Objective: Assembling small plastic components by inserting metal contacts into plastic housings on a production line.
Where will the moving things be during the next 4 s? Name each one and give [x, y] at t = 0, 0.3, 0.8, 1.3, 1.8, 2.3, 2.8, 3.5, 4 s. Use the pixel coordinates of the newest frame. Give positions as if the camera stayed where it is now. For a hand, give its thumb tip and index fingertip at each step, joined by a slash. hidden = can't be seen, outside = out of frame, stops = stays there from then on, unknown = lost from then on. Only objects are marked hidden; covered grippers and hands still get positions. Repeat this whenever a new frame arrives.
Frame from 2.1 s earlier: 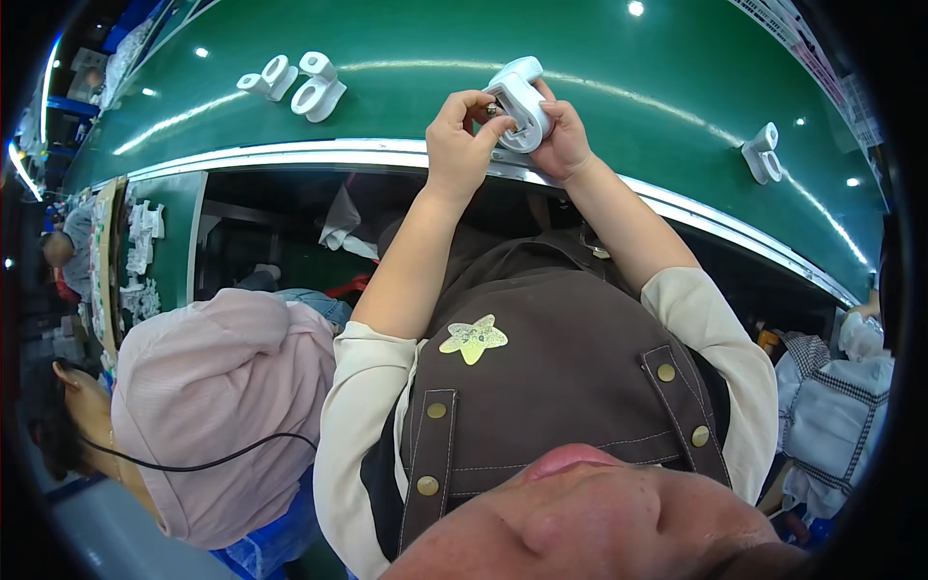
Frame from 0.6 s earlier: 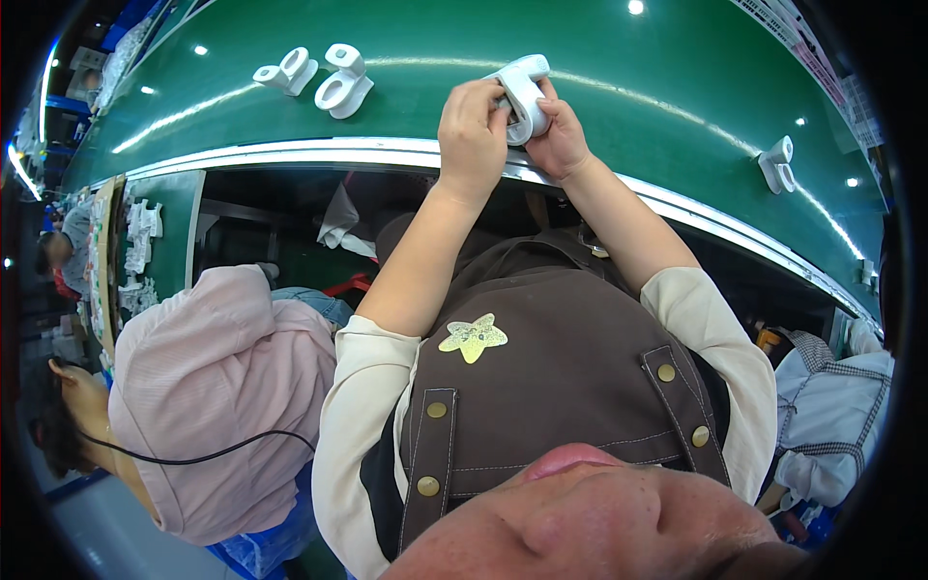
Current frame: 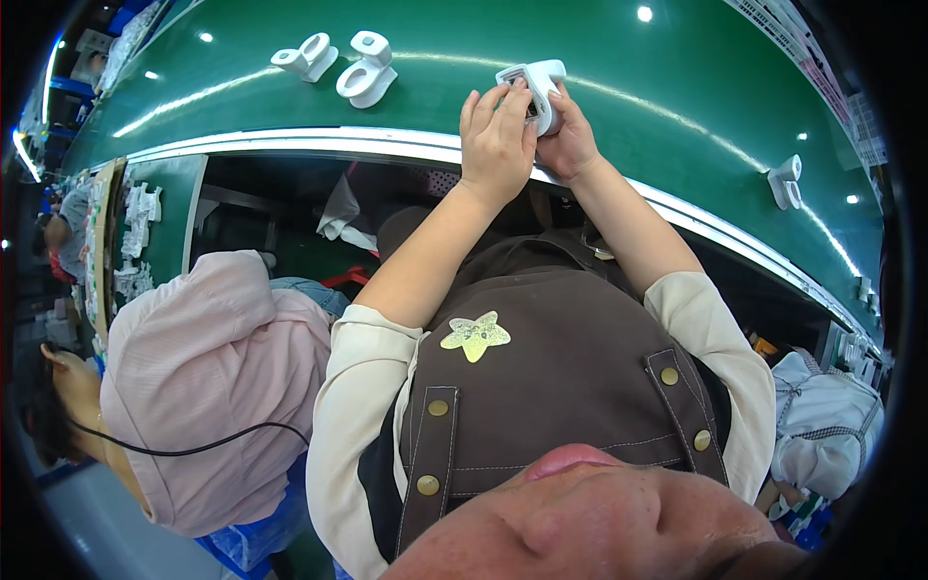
white toy toilet: [534, 91] [539, 94] [825, 248] [607, 54] [514, 48] [592, 49] [606, 76] [618, 79] [616, 93]
pair of black and gold batteries: [528, 104] [546, 91] [591, 84] [688, 80] [549, 91] [549, 91] hidden hidden [385, 86]
left hand: [530, 127]/[525, 92] [500, 115]/[483, 79] [500, 118]/[493, 106] [496, 116]/[491, 110] [485, 114]/[482, 109] [484, 114]/[483, 109] [581, 111]/[588, 99] [571, 122]/[575, 112] [383, 80]/[384, 69]
right hand: [551, 92]/[536, 70] [574, 89]/[543, 71] [827, 288]/[837, 191] [747, 109]/[668, 7] [554, 72]/[550, 11] [604, 59]/[650, 28] [609, 94]/[634, 52] [625, 85]/[654, 52] [517, 91]/[533, 53]

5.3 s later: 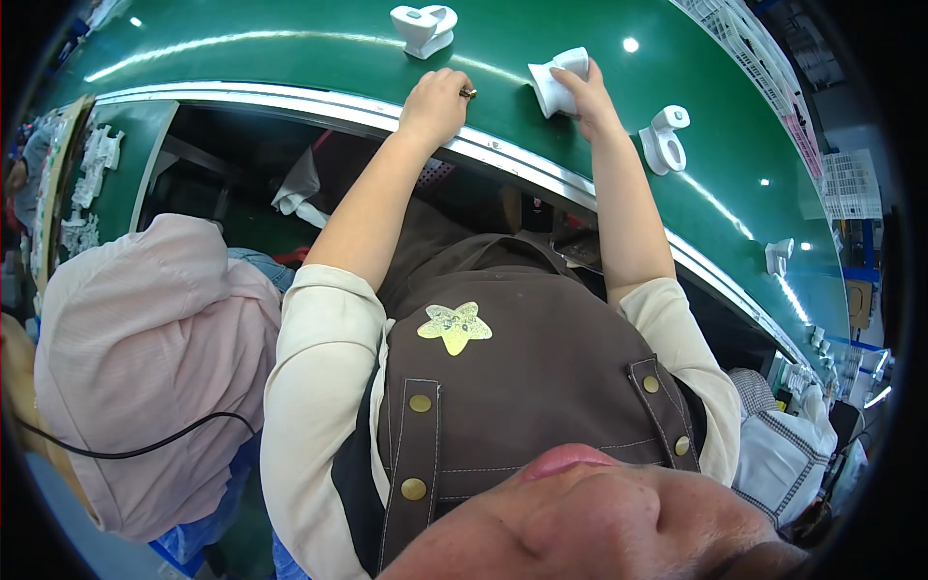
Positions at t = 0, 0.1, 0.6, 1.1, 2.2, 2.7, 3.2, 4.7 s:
white toy toilet: [558, 81] [557, 86] [546, 119] [557, 122] [563, 127] [566, 126] [573, 130] [606, 107]
white toy toilet: [423, 30] [423, 30] [423, 30] [423, 30] [423, 30] [423, 30] [423, 30] [399, 45]
pair of black and gold batteries: [467, 93] [471, 97] [497, 86] [539, 127] [529, 115] [543, 119] [561, 131] [619, 105]
left hand: [465, 96]/[465, 89] [465, 98]/[467, 90] [499, 93]/[502, 85] [528, 131]/[544, 121] [541, 130]/[519, 98] [530, 120]/[535, 99] [550, 129]/[564, 114] [425, 63]/[414, 36]
right hand: [562, 62]/[578, 61] [576, 69]/[559, 68] [565, 107]/[529, 98] [566, 109]/[537, 98] [579, 114]/[542, 100] [580, 114]/[545, 98] [580, 115]/[549, 102] [652, 113]/[613, 71]

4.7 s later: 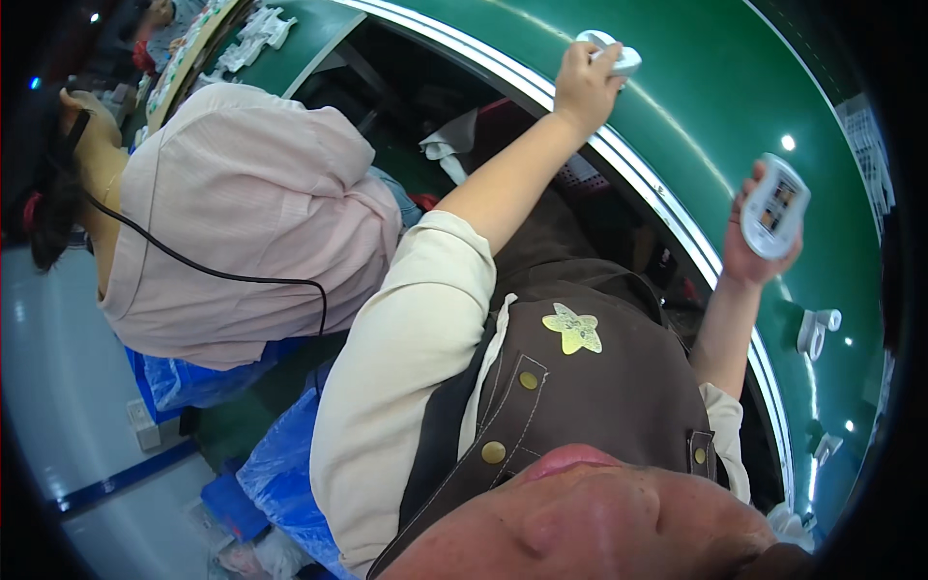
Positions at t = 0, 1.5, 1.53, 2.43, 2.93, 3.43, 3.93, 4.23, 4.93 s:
white toy toilet: [774, 207] [741, 147] [747, 145] [785, 201] [797, 227] stops
white toy toilet: [609, 55] [632, 69] [633, 69] [649, 80] [686, 96] [691, 111] [691, 111] [691, 111] [709, 140]
pair of black and gold batteries: [776, 206] hidden hidden [726, 199] [726, 199] [704, 167] [676, 132] [656, 111] [646, 108]
left hand: [620, 81]/[619, 51] [624, 87]/[628, 60] [624, 87]/[628, 59] [626, 91]/[637, 65] [669, 119]/[690, 100] [722, 221]/[731, 218] [707, 203]/[711, 200] [665, 121]/[669, 111] [656, 120]/[655, 104]
right hand: [798, 227]/[781, 172] [707, 160]/[729, 112] [709, 157]/[732, 110] [762, 196]/[789, 177] [743, 211]/[750, 187] [759, 222]/[765, 206] [738, 194]/[752, 176] [690, 143]/[728, 117] [736, 172]/[700, 150]

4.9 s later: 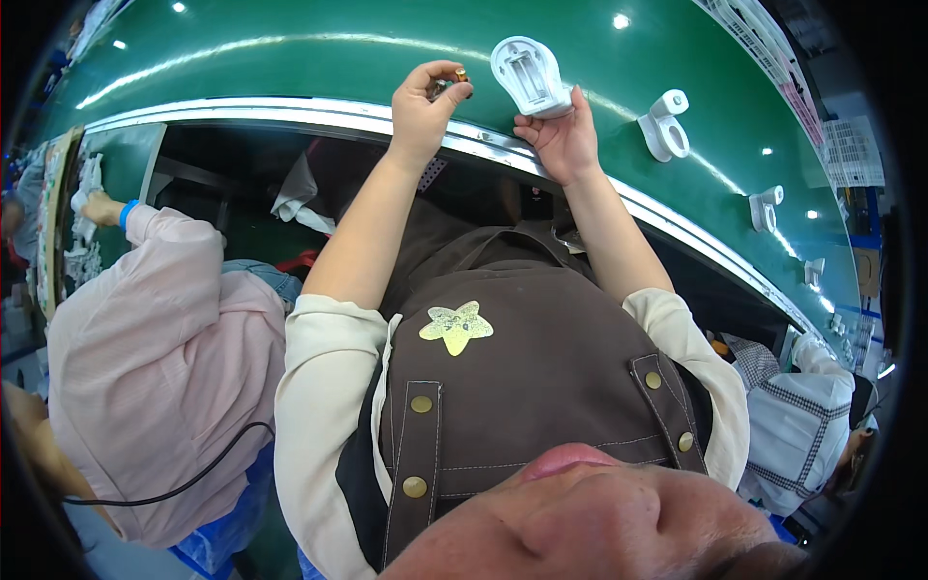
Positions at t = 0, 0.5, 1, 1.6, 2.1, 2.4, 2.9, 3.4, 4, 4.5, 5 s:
white toy toilet: [531, 78] [532, 95] [530, 94] [537, 103] [549, 96] [546, 98] [547, 101] [543, 98] [600, 83] [780, 218] [751, 172]
pair of black and gold batteries: [451, 80] [497, 94] [521, 107] [510, 99] [531, 99] [540, 106] [543, 108] [542, 107] [599, 92] hidden hidden
left hand: [468, 84]/[461, 68] [507, 103]/[498, 88] [522, 126]/[523, 113] [525, 117]/[500, 70] [506, 106]/[508, 77] [524, 109]/[525, 102] [541, 106]/[533, 92] [546, 123]/[538, 89] [490, 101]/[485, 84] [489, 101]/[484, 102] [483, 97]/[479, 100]
right hand: [577, 87]/[530, 86] [574, 100]/[532, 94] [570, 101]/[532, 95] [575, 106]/[543, 98] [582, 104]/[553, 100] [580, 105]/[550, 97] [577, 108]/[551, 99] [573, 107]/[549, 102] [639, 97]/[614, 75] [791, 200]/[769, 149] [765, 146]/[730, 92]

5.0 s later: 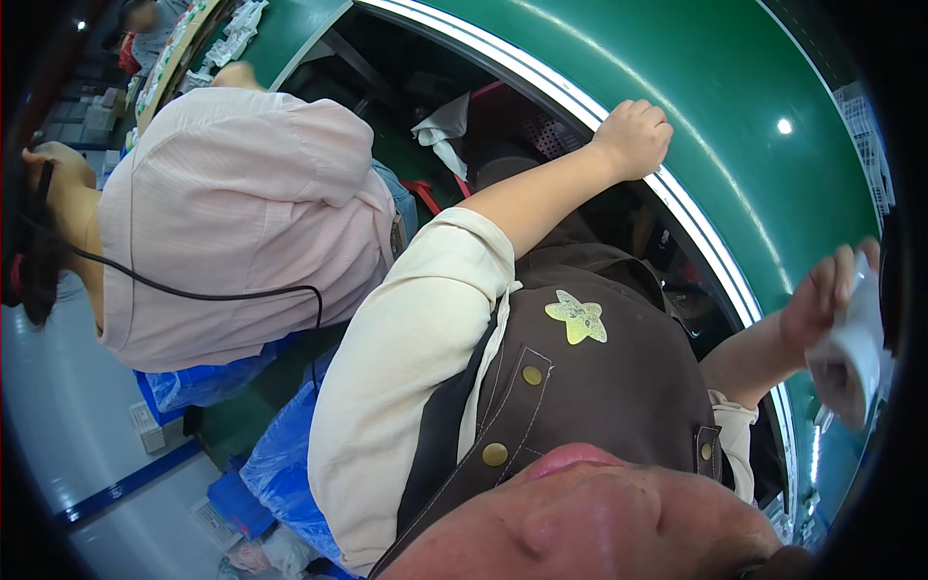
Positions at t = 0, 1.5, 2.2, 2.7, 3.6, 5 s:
white toy toilet: [848, 355] [786, 216] stops
white toy toilet: hidden outside outside outside [690, 122] [662, 107]
pair of black and gold batteries: hidden [713, 183] [596, 16] [621, 56] [664, 150] [650, 120]
left hand: [664, 140]/[658, 141] [704, 175]/[721, 170] [607, 29]/[597, 17] outside [676, 158]/[683, 132] [645, 133]/[656, 125]
right hand: [866, 338]/[866, 272] [737, 215]/[753, 210] [718, 209]/[721, 203] [710, 205]/[714, 200] [685, 152]/[708, 144] [709, 144]/[655, 125]

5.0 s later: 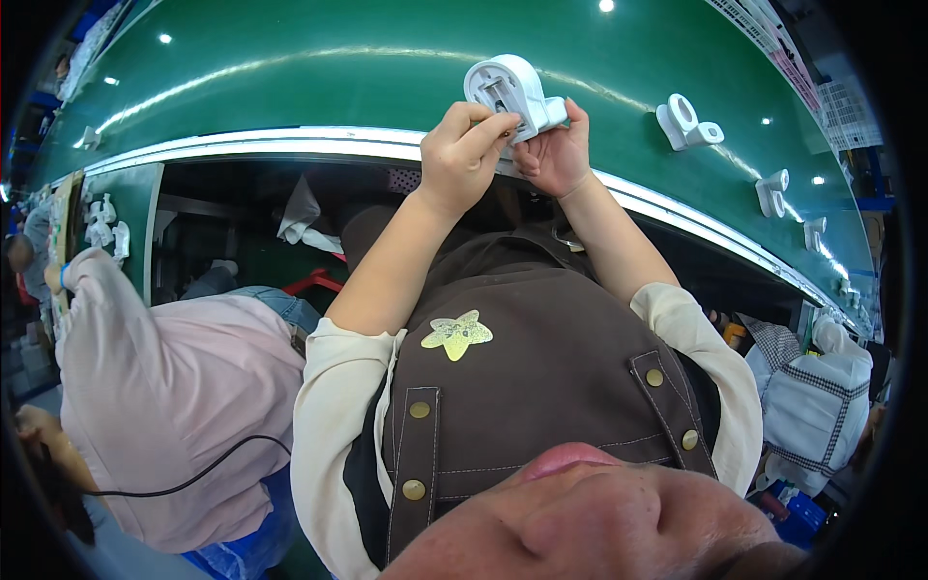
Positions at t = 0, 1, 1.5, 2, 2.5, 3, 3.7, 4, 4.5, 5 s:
white toy toilet: [512, 97] [482, 83] [456, 85] [437, 82] [449, 69] [712, 153] [780, 231] [779, 228] [745, 193] [523, 56]
pair of black and gold batteries: [506, 116] [447, 101] [441, 101] [421, 80] [450, 75] [695, 189] hidden hidden hidden hidden
left hand: [508, 132]/[515, 119] [431, 113]/[430, 72] [439, 108]/[443, 94] [430, 98]/[426, 75] [415, 99]/[396, 63] [420, 102]/[410, 88] [421, 105]/[414, 100] stops
right hand: [571, 97]/[510, 112] [555, 90]/[492, 101] [534, 85]/[475, 103] [515, 82]/[454, 97] [532, 79]/[484, 72] [706, 89]/[686, 74] [778, 221]/[750, 144] [778, 204]/[757, 127] [743, 159]/[717, 118] [628, 57]/[595, 21]

